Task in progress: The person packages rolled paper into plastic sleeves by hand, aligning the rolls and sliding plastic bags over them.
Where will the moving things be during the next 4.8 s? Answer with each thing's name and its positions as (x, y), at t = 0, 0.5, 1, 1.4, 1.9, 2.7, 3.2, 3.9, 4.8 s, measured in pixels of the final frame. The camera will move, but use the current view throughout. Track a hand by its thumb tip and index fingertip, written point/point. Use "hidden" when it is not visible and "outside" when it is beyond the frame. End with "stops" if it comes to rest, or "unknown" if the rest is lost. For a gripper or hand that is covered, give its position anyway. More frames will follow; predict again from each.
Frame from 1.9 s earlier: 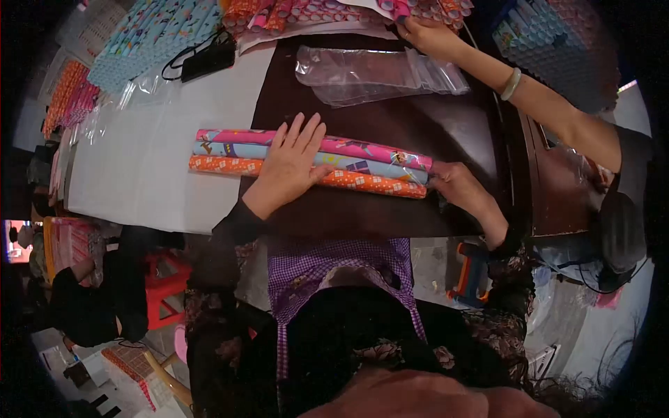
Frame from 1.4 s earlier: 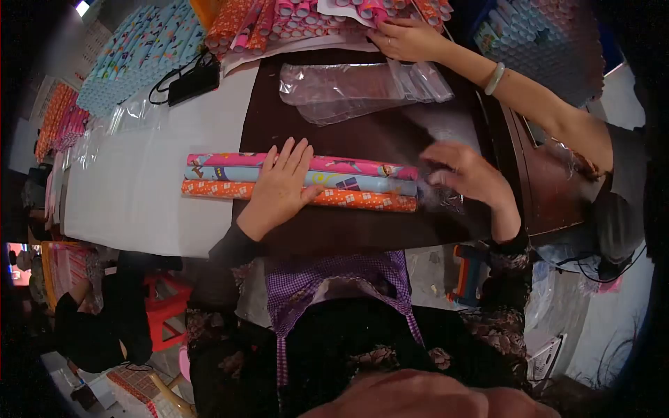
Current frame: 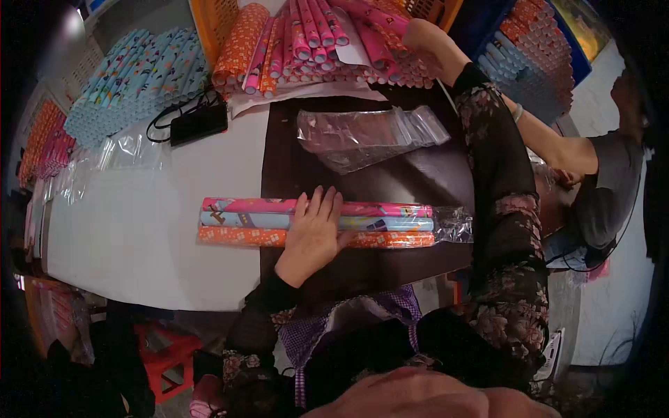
three wrapping paper rolls in a clear sleeve: (317, 223) (338, 227) (344, 225) (344, 223) (333, 225) (346, 225) (330, 227) (314, 222) (312, 220)
pink patterned paper roll: (371, 15) (498, 73) (574, 200) (575, 184) (602, 156) hidden hidden hidden hidden
right hand: (407, 43)/(414, 43) (527, 158)/(531, 134) (546, 237)/(560, 220) (542, 229)/(547, 218) (543, 188)/(538, 183) (474, 219)/(465, 217) (456, 224)/(447, 211) (437, 228)/(432, 227) (432, 219)/(436, 220)

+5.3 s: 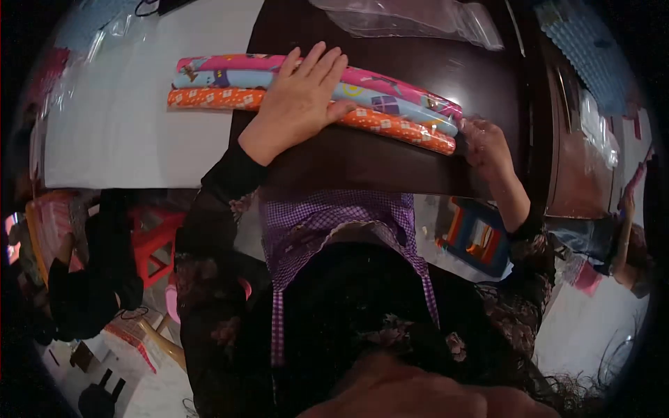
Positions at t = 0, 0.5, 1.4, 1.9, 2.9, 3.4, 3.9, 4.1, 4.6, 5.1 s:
three wrapping paper rolls in a clear sleeve: (319, 94) (319, 91) (319, 92) (336, 94) (308, 90) (309, 89) (305, 88) (305, 88) (328, 94) (333, 93)
right hand: (464, 119)/(459, 124) (457, 110)/(460, 119) (458, 109)/(457, 114) (457, 103)/(459, 114) (460, 142)/(458, 146) (453, 140)/(459, 148) (455, 134)/(455, 139) (455, 134)/(455, 137) (461, 116)/(455, 122) (460, 117)/(456, 122)

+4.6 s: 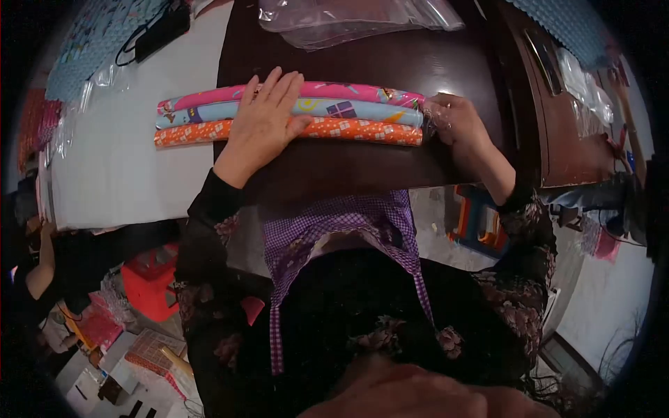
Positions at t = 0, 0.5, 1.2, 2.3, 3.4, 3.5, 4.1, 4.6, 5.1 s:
three wrapping paper rolls in a clear sleeve: (289, 111) (300, 107) (311, 108) (312, 109) (320, 115) (321, 116) (326, 113) (241, 100) (235, 109)
left hand: (309, 117)/(300, 77) (303, 115)/(301, 76) (301, 116)/(298, 77) (301, 116)/(297, 77) (298, 114)/(296, 77) (299, 114)/(296, 77) (296, 116)/(294, 79) (216, 135)/(226, 125) (264, 100)/(276, 84)
right hand: (423, 101)/(420, 109) (424, 103)/(423, 110) (567, 99)/(553, 130) (591, 122)/(541, 54) (419, 152)/(418, 85) (419, 153)/(417, 85) (421, 144)/(422, 128) (420, 131)/(420, 133) (413, 135)/(421, 135)

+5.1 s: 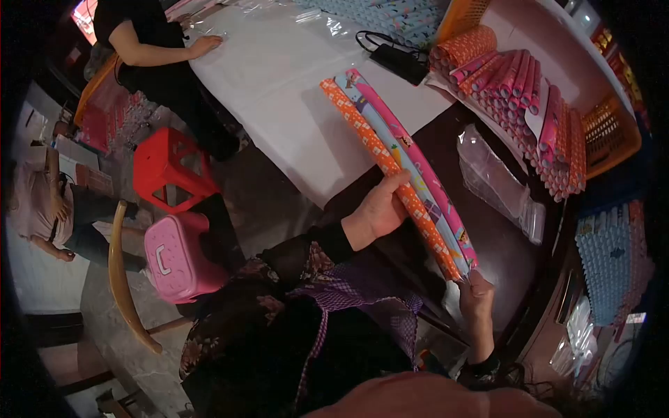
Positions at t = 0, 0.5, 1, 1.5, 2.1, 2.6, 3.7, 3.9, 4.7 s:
three wrapping paper rolls in a clear sleeve: (406, 165) (457, 260) (493, 345) (412, 182) (218, 20) stops
loosely wound pink paper roll: (550, 123) (550, 123) (550, 123) (550, 123) (550, 123) (550, 123) (492, 27) (583, 145) (599, 174)
left hand: (404, 169)/(417, 167) (436, 214)/(440, 210) (464, 333)/(463, 329) (434, 257)/(432, 250) (250, 95)/(250, 85) (255, 71)/(255, 66) (465, 36)/(467, 30) (544, 128)/(550, 119) (571, 135)/(574, 130)
right hand: (459, 276)/(463, 281) (455, 255)/(457, 256) (480, 298)/(483, 291) (415, 178)/(419, 177) (248, 51)/(256, 45) (329, 66)/(336, 57) (423, 95)/(427, 91) (508, 212)/(515, 208) (555, 160)/(557, 157)

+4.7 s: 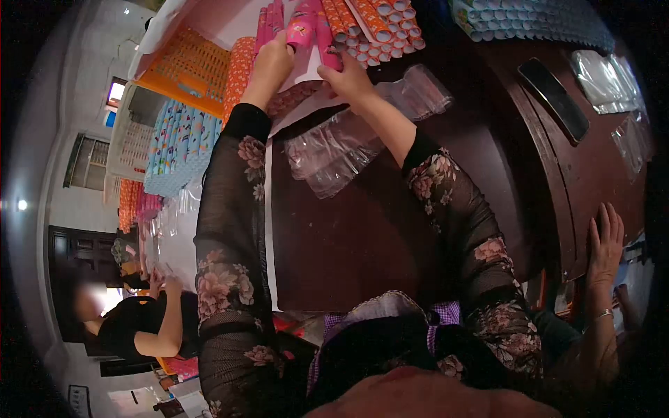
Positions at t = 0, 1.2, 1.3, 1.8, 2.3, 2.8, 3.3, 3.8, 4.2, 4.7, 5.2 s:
loosely wound pink paper roll: (304, 19) (226, 49) (223, 52) (210, 101) (237, 193) (251, 233) (261, 237) (225, 276) (243, 288) (254, 259) (242, 230)
left hand: (287, 44)/(286, 37) (207, 79)/(210, 62) (204, 86)/(207, 69) (191, 184)/(197, 175) (221, 279)/(227, 262) (241, 289)/(264, 284) (267, 302)/(276, 291) (233, 319)/(250, 319) (246, 334)/(259, 332) (237, 283)/(224, 274) (228, 277)/(218, 269)
right hand: (317, 68)/(327, 58) (272, 68)/(276, 77) (281, 68)/(288, 79) (276, 73)/(280, 81) (240, 95)/(241, 97) (235, 140)/(239, 143) (254, 143)/(252, 147) (238, 256)/(200, 258) (244, 272)/(231, 271) (278, 264)/(262, 247) (323, 160)/(285, 132)

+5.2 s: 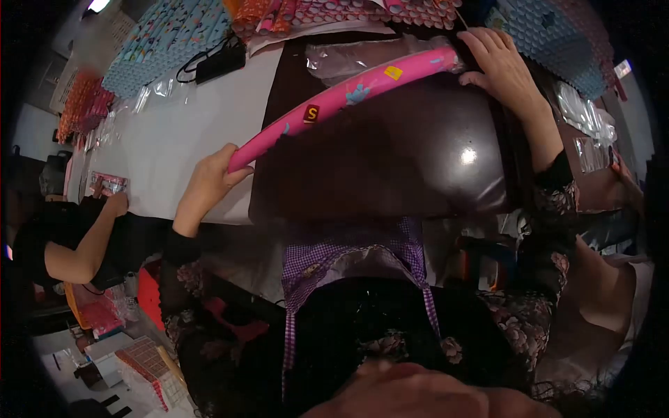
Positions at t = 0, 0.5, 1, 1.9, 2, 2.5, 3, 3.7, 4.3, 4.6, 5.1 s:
loosely wound pink paper roll: (340, 98) (372, 116) (360, 97) (352, 114) (344, 116) (338, 133) (358, 121) (361, 111) (365, 110) (375, 111) (382, 112)
left hand: (249, 171)/(236, 158) (281, 207)/(283, 194) (276, 139)/(280, 121) (292, 161)/(287, 147) (293, 167)/(290, 157) (307, 155)/(293, 139) (282, 141)/(275, 128) (276, 123)/(277, 108) stops
right hand: (465, 74)/(461, 40) (380, 114)/(379, 103) (365, 93)/(371, 89) (373, 102)/(376, 95) (368, 99)/(373, 93) (374, 140)/(370, 118) (400, 130)/(400, 111) (389, 124)/(393, 104) (389, 122)/(398, 105) (389, 123)/(397, 102) (394, 118)/(398, 100)

